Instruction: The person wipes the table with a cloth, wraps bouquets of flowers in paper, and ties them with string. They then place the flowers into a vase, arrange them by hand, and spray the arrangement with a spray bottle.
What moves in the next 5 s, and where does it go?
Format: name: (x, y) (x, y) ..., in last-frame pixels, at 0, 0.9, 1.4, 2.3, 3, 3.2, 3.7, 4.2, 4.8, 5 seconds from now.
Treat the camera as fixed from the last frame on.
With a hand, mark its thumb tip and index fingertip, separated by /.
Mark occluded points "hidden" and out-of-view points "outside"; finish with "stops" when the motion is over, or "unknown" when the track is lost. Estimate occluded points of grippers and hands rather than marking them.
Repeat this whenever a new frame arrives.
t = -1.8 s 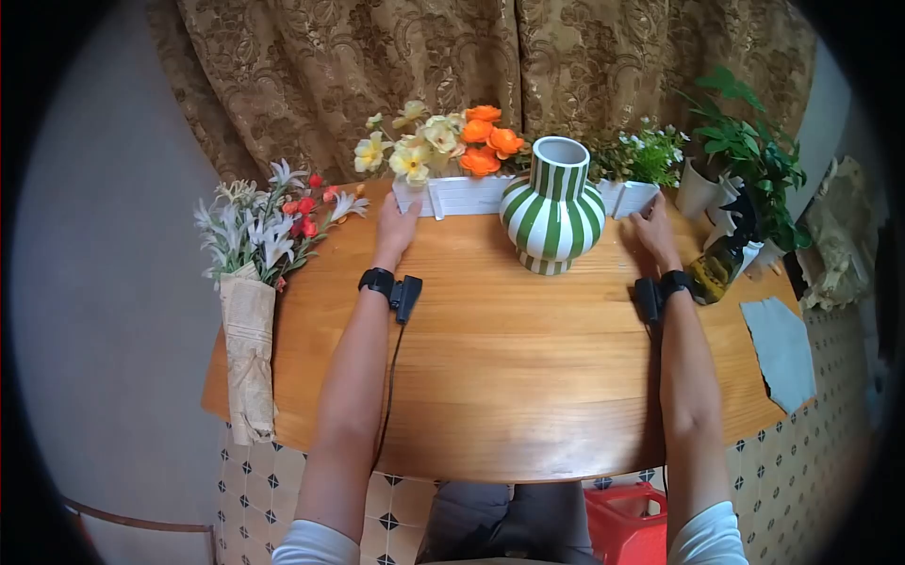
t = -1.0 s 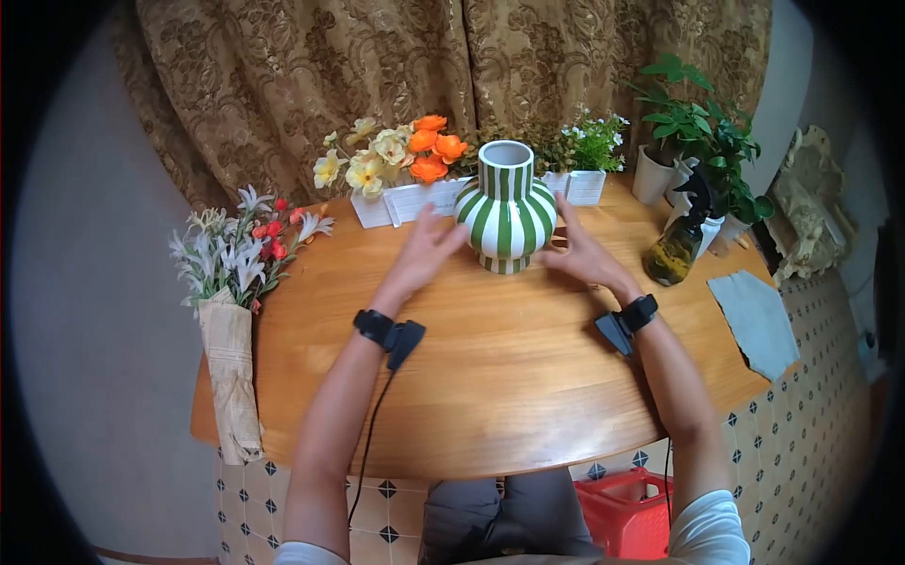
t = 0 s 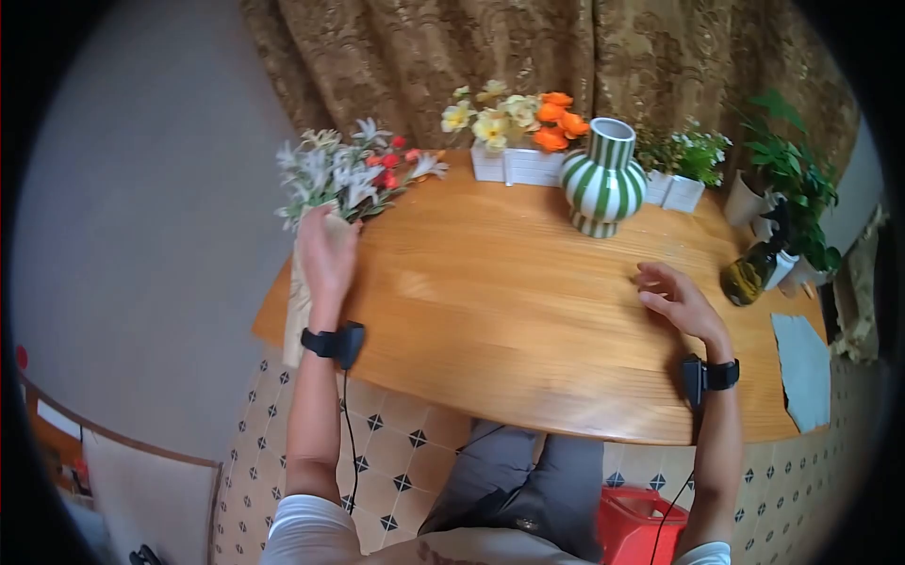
bouquet of white lilies and red flowers: (337, 191) (401, 186) (389, 180) (374, 119) (397, 191) (395, 192) (400, 186) stops
newsprint wrapping paper: (301, 290) (440, 278) (428, 263) (404, 217) (413, 285) (407, 285) (418, 297) stops
tan raffia string: (353, 288) (436, 277) hidden hidden (412, 278) (409, 279) (409, 276) (391, 289) (449, 298) (449, 298)
left hand: (357, 226)/(332, 207) (424, 265)/(414, 258) (324, 276)/(295, 259) (324, 265)/(295, 247) (392, 262)/(403, 267) (387, 269)/(376, 250) (381, 271)/(387, 274) (326, 276)/(329, 267) (441, 237)/(435, 206) (482, 153)/(483, 160)
right hand: (641, 298)/(638, 268) (576, 307)/(570, 290) (411, 270)/(437, 249) (389, 228)/(408, 195) (424, 279)/(432, 279) (420, 293)/(432, 294) (420, 291)/(429, 287) (488, 260)/(489, 261) (682, 215)/(690, 209) (689, 205)/(708, 196)

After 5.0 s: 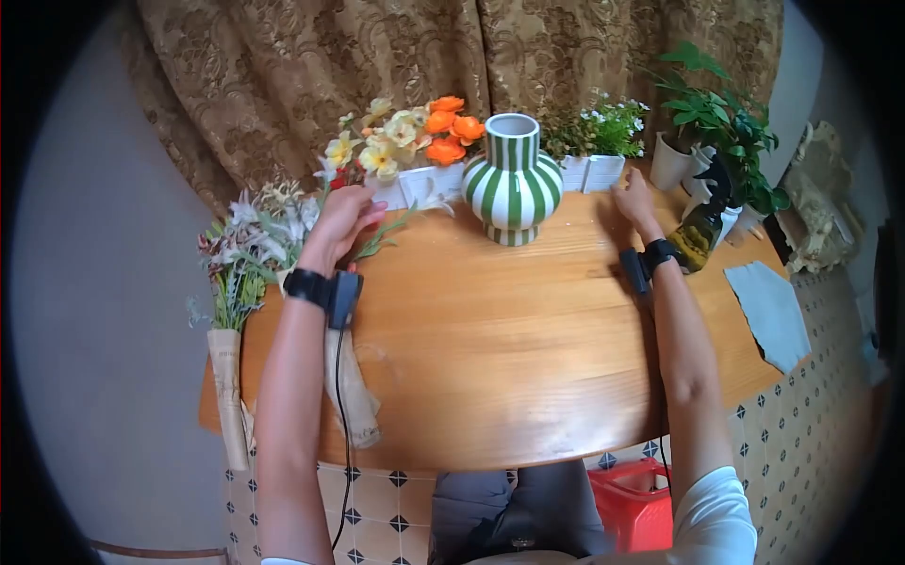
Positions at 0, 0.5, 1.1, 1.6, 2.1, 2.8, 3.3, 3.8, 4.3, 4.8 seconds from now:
bouquet of white lilies and red flowers: (283, 243) (283, 243) (283, 243) (283, 243) (298, 249) (207, 343) (207, 343) (207, 343) (207, 343) (247, 320)
newsprint wrapping paper: (344, 370) (344, 370) (344, 370) (344, 370) (331, 353) (344, 355) (356, 378) (378, 365) (330, 364) (334, 364)
left hand: (372, 186)/(376, 192) (388, 187)/(384, 189) (392, 183)/(389, 184) (275, 278)/(278, 268) (323, 341)/(314, 322) (435, 403)/(446, 375) (360, 329)/(356, 309) (370, 362)/(330, 319) (264, 406)/(245, 379) (341, 422)/(306, 384)
right hand: (612, 183)/(630, 167) (608, 183)/(619, 168) (604, 184)/(616, 169) (550, 203)/(577, 159) (506, 207)/(563, 153) (394, 310)/(415, 273) (379, 330)/(366, 303) (426, 333)/(438, 294) (412, 304)/(407, 267) (355, 377)/(364, 339)

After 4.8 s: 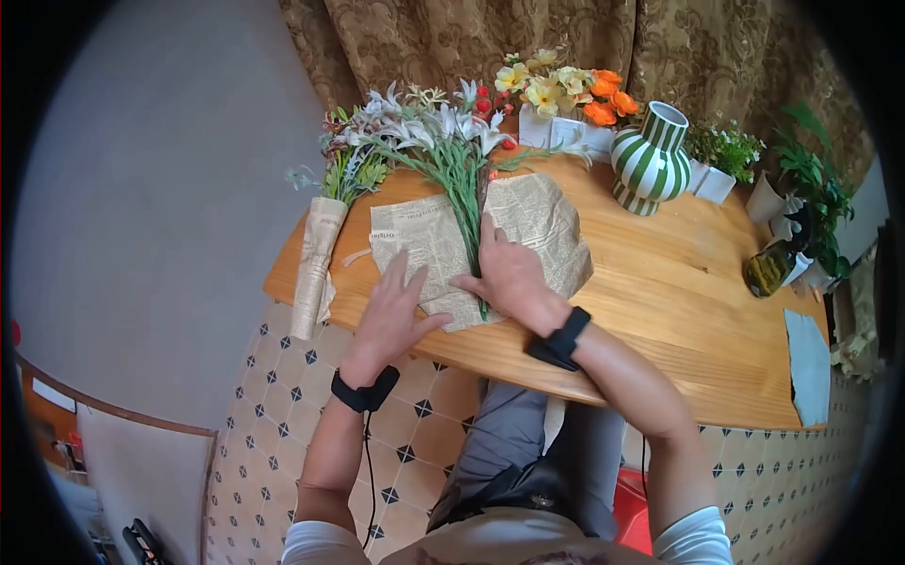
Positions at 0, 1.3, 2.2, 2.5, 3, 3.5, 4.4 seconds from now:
white lily sprigs: hidden hidden (491, 181) (490, 188) (498, 168) (481, 141) (752, 253)
left hand: (443, 312)/(422, 265) (385, 225)/(398, 221) (468, 233)/(459, 232) (470, 223)/(466, 236) (470, 226)/(466, 236) (500, 224)/(493, 221) (449, 213)/(444, 224)
right hand: (474, 273)/(494, 240) (477, 268)/(491, 262) (515, 203)/(524, 212) (487, 222)/(515, 219) (523, 201)/(532, 202) (519, 173)/(520, 179) (743, 307)/(739, 305)

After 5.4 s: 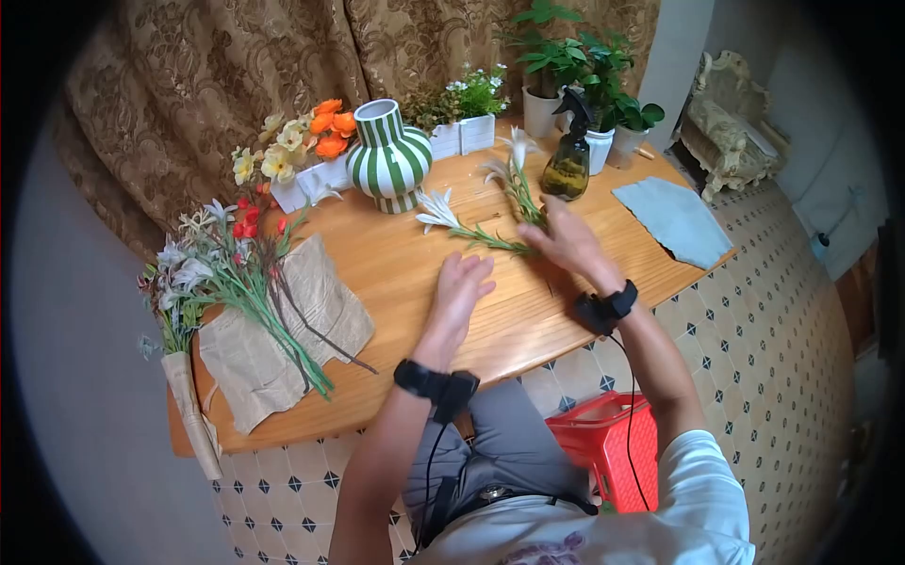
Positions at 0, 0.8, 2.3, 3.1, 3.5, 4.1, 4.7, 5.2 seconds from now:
white lily sprigs: (512, 212) (536, 163) (530, 168) (431, 287) (436, 281) (410, 300) (407, 318) (407, 315)
dark green spray bottle: (567, 164) (567, 164) (567, 164) (567, 164) (567, 164) (567, 164) (544, 146) (538, 139)
left hand: (486, 262)/(465, 249) (491, 300)/(492, 289) (464, 338)/(468, 329) (462, 301)/(465, 289) (475, 294)/(482, 291) (444, 309)/(444, 308) (437, 331)/(439, 329) (436, 335)/(437, 328)
right hand: (529, 225)/(546, 205) (552, 199)/(555, 171) (547, 200)/(559, 205) (477, 343)/(479, 302) (489, 328)/(491, 303) (561, 217)/(569, 197) (539, 154)/(564, 138) (611, 215)/(625, 203)

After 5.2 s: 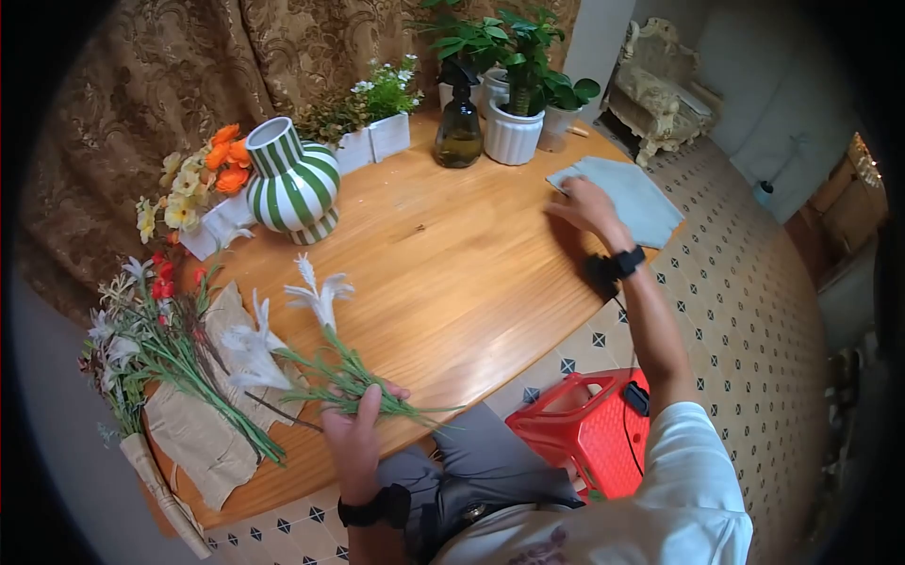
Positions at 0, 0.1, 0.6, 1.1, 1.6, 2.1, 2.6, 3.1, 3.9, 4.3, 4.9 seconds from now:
white lily sprigs: (337, 371) (338, 372) (340, 372) (341, 374) (342, 375) (345, 372) (340, 375) (337, 370) (311, 382) (297, 392) (297, 386)
blue and lilac cloth: (628, 198) (630, 196) (638, 202) (659, 213) (631, 180) (615, 214) (571, 209) (355, 209) (639, 192) (324, 319) (407, 192)
left hand: (374, 388)/(373, 379) (376, 387)/(374, 377) (372, 387)/(369, 378) (373, 387)/(369, 377) (372, 387)/(369, 378) (373, 388)/(369, 376) (368, 387)/(367, 383) (373, 387)/(376, 384) (337, 394)/(329, 382) (313, 396)/(311, 385) (326, 391)/(323, 377)
right hand: (549, 206)/(564, 190) (592, 207)/(599, 202) (655, 187)/(657, 182) (682, 189)/(677, 182) (631, 141)/(626, 133) (597, 176)/(595, 162) (594, 213)/(581, 197) (381, 210)/(362, 203) (658, 210)/(650, 178) (344, 308)/(335, 304) (430, 188)/(427, 185)

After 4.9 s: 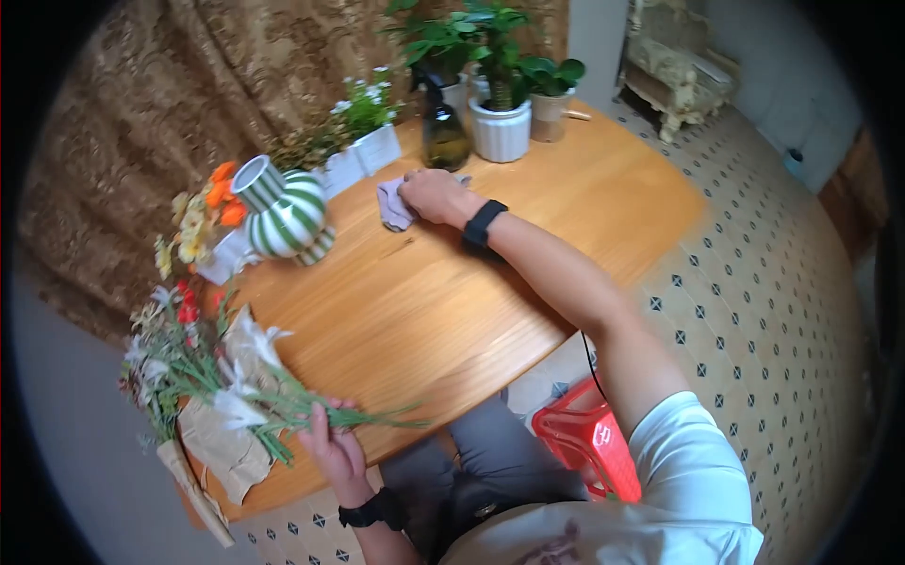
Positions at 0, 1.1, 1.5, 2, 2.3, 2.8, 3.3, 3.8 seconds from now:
white lily sprigs: (287, 401) (297, 397) (293, 397) (348, 337) (392, 231) (398, 224) stops
blue and lilac cloth: (397, 203) (751, 202) (628, 204) (620, 202) (625, 194) (738, 176) (758, 191) (718, 247)
left hand: (315, 404)/(314, 391) (315, 404)/(319, 391) (314, 404)/(317, 391) (382, 354)/(379, 349) (401, 228)/(403, 234) (427, 308)/(407, 277) (492, 303)/(484, 274) (677, 242)/(658, 193)
right hand: (419, 198)/(417, 195) (752, 201)/(752, 199) (678, 177)/(666, 188) (648, 187)/(644, 190) (649, 163)/(643, 170) (758, 136)/(760, 149) (781, 129)/(783, 139) (759, 165)/(752, 167)

